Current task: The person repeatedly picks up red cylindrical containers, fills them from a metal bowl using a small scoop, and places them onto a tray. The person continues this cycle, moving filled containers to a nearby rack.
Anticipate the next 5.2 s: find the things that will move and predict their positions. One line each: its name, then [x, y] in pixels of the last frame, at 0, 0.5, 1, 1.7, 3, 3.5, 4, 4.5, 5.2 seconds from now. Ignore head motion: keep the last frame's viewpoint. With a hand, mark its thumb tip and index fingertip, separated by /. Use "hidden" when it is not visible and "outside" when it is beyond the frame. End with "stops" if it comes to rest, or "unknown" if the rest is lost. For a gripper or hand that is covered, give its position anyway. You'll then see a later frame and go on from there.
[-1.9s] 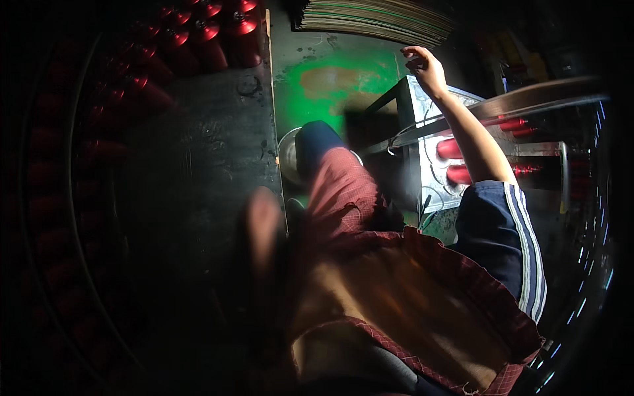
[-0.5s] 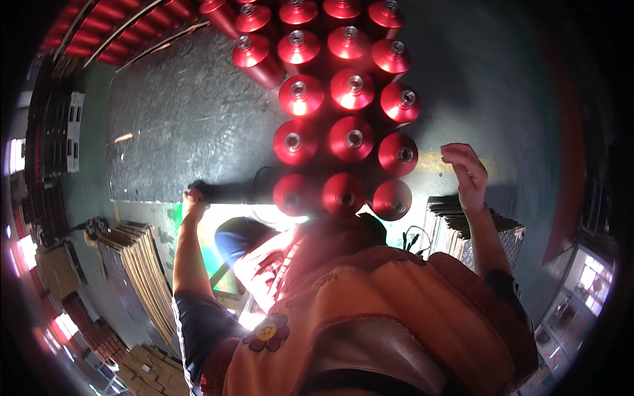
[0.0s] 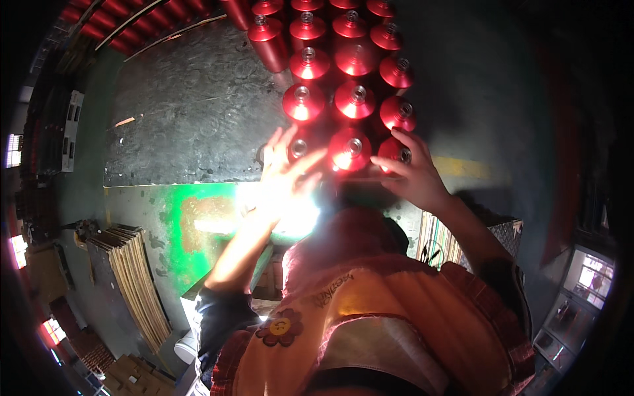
red metal bottle: [301, 150] [277, 177] [196, 234] [261, 293] hidden hidden hidden hidden hidden
red metal bottle: [393, 155] [397, 166] [257, 187] [288, 229] [214, 374] outside hidden hidden hidden
red metal bottle: [350, 150] [350, 150] [350, 150] [350, 150] [350, 150] [350, 150] [350, 150] [456, 276] [232, 259]
red metal bottle: [396, 114] [396, 114] [396, 114] [396, 114] [396, 114] [396, 114] [396, 114] [515, 258] [346, 263]
left hand: [316, 177]/[322, 153] [271, 183]/[252, 167] [199, 238]/[208, 220] [238, 312]/[244, 301] outside outside unknown
right hand: [388, 182]/[377, 160] [402, 178]/[403, 156] [260, 191]/[242, 195] [274, 234]/[256, 253] [221, 379]/[211, 380] outside unknown

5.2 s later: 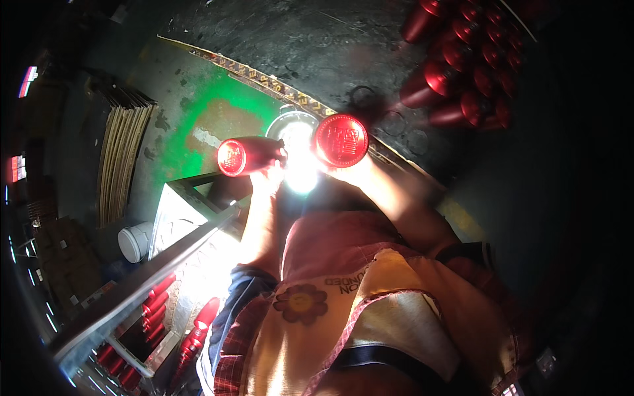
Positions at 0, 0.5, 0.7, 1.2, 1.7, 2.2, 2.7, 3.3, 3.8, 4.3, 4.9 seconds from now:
red metal bottle: [250, 155] [225, 94] [246, 34] [265, 16] stops
red metal bottle: [340, 141] [336, 92] [325, 41] [330, 39] stops
red metal bottle: [428, 84] [428, 84] [428, 84] [428, 84] [392, 86] [249, 145] [242, 152] [285, 32] stops
red metal bottle: [461, 109] [461, 109] [461, 109] [461, 109] [435, 126] [350, 133] [343, 137] [380, 62] stops
red metal bottle: [434, 66] [434, 66] [434, 66] [434, 66] [434, 66] [434, 66] [434, 66] [434, 66] [434, 66] [386, 120] [246, 161]
red metal bottle: [482, 119] [482, 119] [482, 119] [482, 119] [482, 119] [482, 119] [482, 119] [482, 119] [482, 119] [461, 145] [338, 160]
left hand: [247, 154]/[267, 140] [190, 88]/[195, 74] [238, 28]/[229, 11] [322, 41]/[331, 24] [393, 84]/[395, 68] [249, 138]/[269, 135] [251, 137]/[261, 134] [298, 41]/[298, 25] [444, 85]/[456, 68] [385, 98]/[379, 81] [256, 145]/[270, 136]
right hand: [338, 136]/[320, 134] [363, 68]/[357, 43] [319, 53]/[311, 30] [439, 96]/[450, 77] [459, 123]/[469, 107] [345, 115]/[327, 119] [343, 105]/[322, 105] [368, 76]/[367, 53] [471, 112]/[479, 97] [488, 138]/[486, 128] [319, 131]/[310, 137]

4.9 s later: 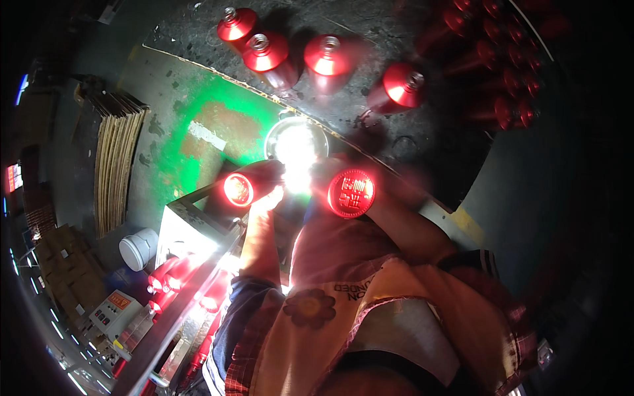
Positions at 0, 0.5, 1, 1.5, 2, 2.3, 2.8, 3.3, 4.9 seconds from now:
red metal bottle: [398, 89] [398, 89] [398, 89] [398, 89] [398, 89] [398, 89] [398, 89] [398, 89] [389, 125]
red metal bottle: [252, 184] [233, 168] [193, 38] [202, 34] stops
red metal bottle: [346, 189] [397, 177] [443, 115] [432, 116] [432, 116] [432, 116] [432, 116] [432, 116] [429, 130]
red metal bottle: [514, 120] [514, 120] [514, 120] [514, 120] [501, 128] [416, 199] [266, 194] [248, 192] hidden
red metal bottle: [538, 121] [538, 121] [538, 121] [538, 121] [531, 134] [504, 189] [360, 186] [397, 197] [444, 181]
left hand: [260, 167]/[273, 159] [201, 148]/[207, 136] [197, 24]/[185, 13] [448, 152]/[465, 126] [490, 142]/[502, 130] [399, 166]/[392, 137] [259, 178]/[282, 169] [233, 168]/[250, 158] [392, 143]/[394, 125]
right hand: [325, 156]/[315, 167] [424, 141]/[406, 133] [425, 127]/[427, 108] [515, 122]/[524, 107] [519, 132]/[528, 121] [518, 158]/[506, 144] [328, 192]/[319, 192] [409, 163]/[396, 154] [441, 136]/[443, 122]

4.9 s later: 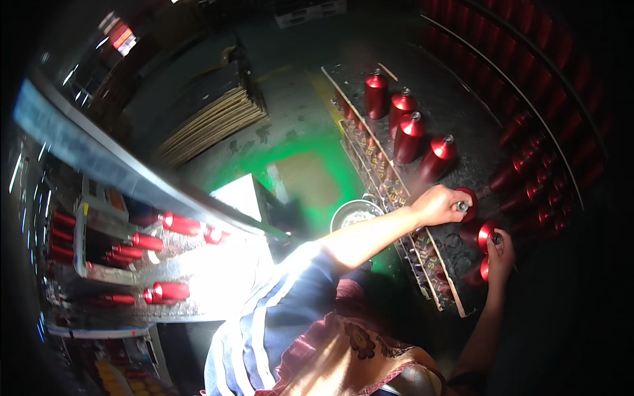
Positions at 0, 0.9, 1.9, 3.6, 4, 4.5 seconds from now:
red metal bottle: [461, 204] [143, 319] [106, 266] hidden hidden hidden
red metal bottle: [481, 236] [188, 326] [186, 288] hidden hidden hidden
red metal bottle: [527, 161] [527, 161] [527, 161] [527, 161] [543, 173] [445, 225]
red metal bottle: [554, 214] [554, 214] [554, 214] [554, 214] [555, 205] [511, 232]
left hand: [457, 219]/[463, 208] [149, 321]/[148, 317] [88, 241]/[91, 235] [510, 192]/[519, 180] [520, 188]/[527, 180] [424, 195]/[426, 191]
right hand: [488, 243]/[494, 232] [192, 335]/[187, 325] [205, 271]/[203, 263] [527, 245]/[539, 234] [530, 221]/[538, 212] [511, 232]/[501, 224]

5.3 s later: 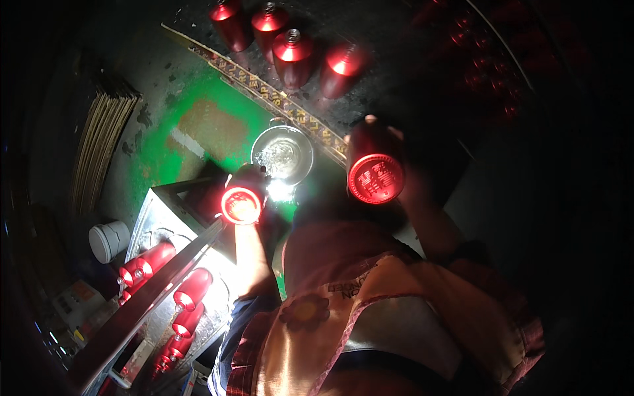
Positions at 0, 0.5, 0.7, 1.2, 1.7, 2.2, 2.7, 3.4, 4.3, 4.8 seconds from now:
red metal bottle: [244, 196] [389, 89] [396, 100] stops
red metal bottle: [375, 164] [391, 29] [390, 34] [404, 43] stops
red metal bottle: [470, 81] [470, 81] [470, 81] [470, 81] [458, 145] [250, 166] [282, 180] [439, 140] stops
red metal bottle: [513, 110] [513, 110] [513, 110] [504, 106] [480, 154] [348, 152] [411, 171] [474, 133] stops
red metal bottle: [461, 38] [461, 38] [461, 38] [461, 38] [461, 38] [461, 38] [461, 38] [461, 38] [420, 43] [246, 144]
red metal bottle: [502, 84] [502, 84] [502, 84] [502, 84] [502, 84] [502, 84] [502, 84] [502, 84] [517, 150] [348, 132]
left hand: [231, 175]/[249, 163] [395, 104]/[399, 85] [392, 105]/[398, 88] [466, 99]/[480, 85] [447, 132]/[447, 110] [241, 162]/[265, 156] [249, 152]/[262, 138] [452, 99]/[458, 77] [394, 14]/outside [236, 161]/[256, 152]
right hand: [384, 124]/[365, 122] [377, 38]/[377, 22] [377, 49]/[379, 26] [495, 104]/[503, 94] [497, 150]/[499, 141] [329, 167]/[318, 145] [444, 141]/[429, 123] [490, 110]/[499, 95] [547, 162]/[548, 145] [356, 116]/[320, 118]

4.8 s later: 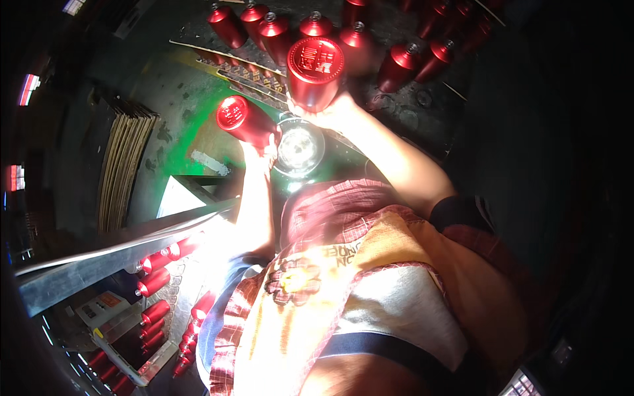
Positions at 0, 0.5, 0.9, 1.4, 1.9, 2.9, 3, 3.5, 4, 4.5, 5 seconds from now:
red metal bottle: [435, 60] [435, 60] [435, 60] [435, 60] [435, 60] [435, 60] [435, 60] [435, 60] [435, 60] [435, 60] [441, 76]
red metal bottle: [247, 122] [250, 142] outside [404, 17] [404, 30] stops
red metal bottle: [316, 72] [382, 125] [509, 82] [475, 61] [475, 61] [475, 61] [475, 61] [475, 61] [475, 61] [475, 61] [467, 66]
red metal bottle: [451, 8] [451, 8] [451, 8] [451, 8] [440, 14] [244, 125] [239, 128] [259, 144] [374, 121] [402, 116] [427, 113]
red metal bottle: [502, 27] [502, 27] [502, 27] [502, 27] [499, 39] [321, 84] [310, 88] [436, 144] [485, 106] [492, 89] [492, 89]
left hand: [239, 137]/[257, 128] [235, 128]/[251, 116] outside [415, 23]/[422, 9] [444, 28]/[452, 18] [243, 132]/[264, 120] [240, 135]/[261, 123] [235, 123]/[249, 109] [391, 140]/[403, 124] [418, 119]/[428, 108] [450, 91]/[440, 68]
right hand: [318, 57]/[291, 65] [412, 81]/[389, 74] [506, 76]/[512, 64] [476, 60]/[479, 47] [483, 41]/[487, 32] [324, 76]/[295, 78] [312, 82]/[283, 88] [463, 130]/[456, 114] [450, 122]/[453, 106] [460, 100]/[463, 89] [461, 63]/[469, 61]

